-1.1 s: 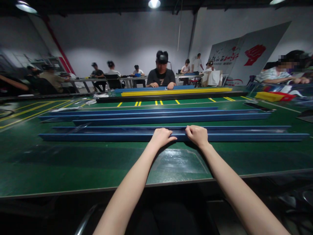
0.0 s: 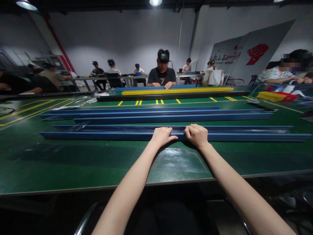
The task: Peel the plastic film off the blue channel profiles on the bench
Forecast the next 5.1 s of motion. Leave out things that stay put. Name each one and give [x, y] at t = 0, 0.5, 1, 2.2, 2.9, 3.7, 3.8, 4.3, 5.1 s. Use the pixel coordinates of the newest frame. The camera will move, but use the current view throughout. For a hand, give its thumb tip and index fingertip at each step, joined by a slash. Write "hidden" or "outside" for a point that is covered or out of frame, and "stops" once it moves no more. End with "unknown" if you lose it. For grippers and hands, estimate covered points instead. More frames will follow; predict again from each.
long blue channel profile: [177, 134] [176, 134] [190, 133] stops
right hand: [186, 127]/[189, 133] [183, 126]/[185, 132] [201, 124]/[200, 129] [183, 131]/[182, 133] [182, 130]/[183, 134] [184, 128]/[184, 131] [185, 128]/[184, 131] [185, 128]/[183, 132] [185, 128]/[186, 133]

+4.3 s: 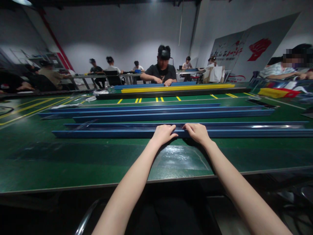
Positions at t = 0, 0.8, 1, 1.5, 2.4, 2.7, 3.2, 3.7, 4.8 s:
long blue channel profile: [191, 130] [191, 130] [192, 131] [192, 130] [192, 130] [192, 130] [193, 130] [201, 130] [202, 130]
left hand: [178, 135]/[174, 131] [178, 135]/[170, 133] [176, 135]/[169, 133] [171, 135]/[167, 133] stops
right hand: [185, 125]/[184, 130] [185, 126]/[187, 130] [185, 125]/[187, 130] [185, 126]/[187, 130] [183, 128]/[186, 131] [179, 132]/[183, 133] [181, 131]/[186, 133] [188, 131]/[193, 133] [181, 131]/[188, 133]

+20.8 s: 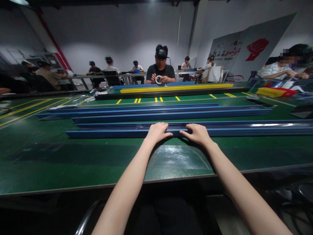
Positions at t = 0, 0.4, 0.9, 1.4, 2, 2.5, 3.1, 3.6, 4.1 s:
long blue channel profile: [204, 129] [204, 129] [205, 129] [208, 129] [218, 129] [218, 129] [227, 129] stops
right hand: [181, 132]/[187, 133] [181, 132]/[186, 133] [178, 131]/[181, 132] [181, 131]/[185, 132] [190, 130]/[194, 132] [179, 132]/[183, 132] [188, 131]/[192, 131] [180, 133]/[181, 132] [180, 133]/[179, 129]

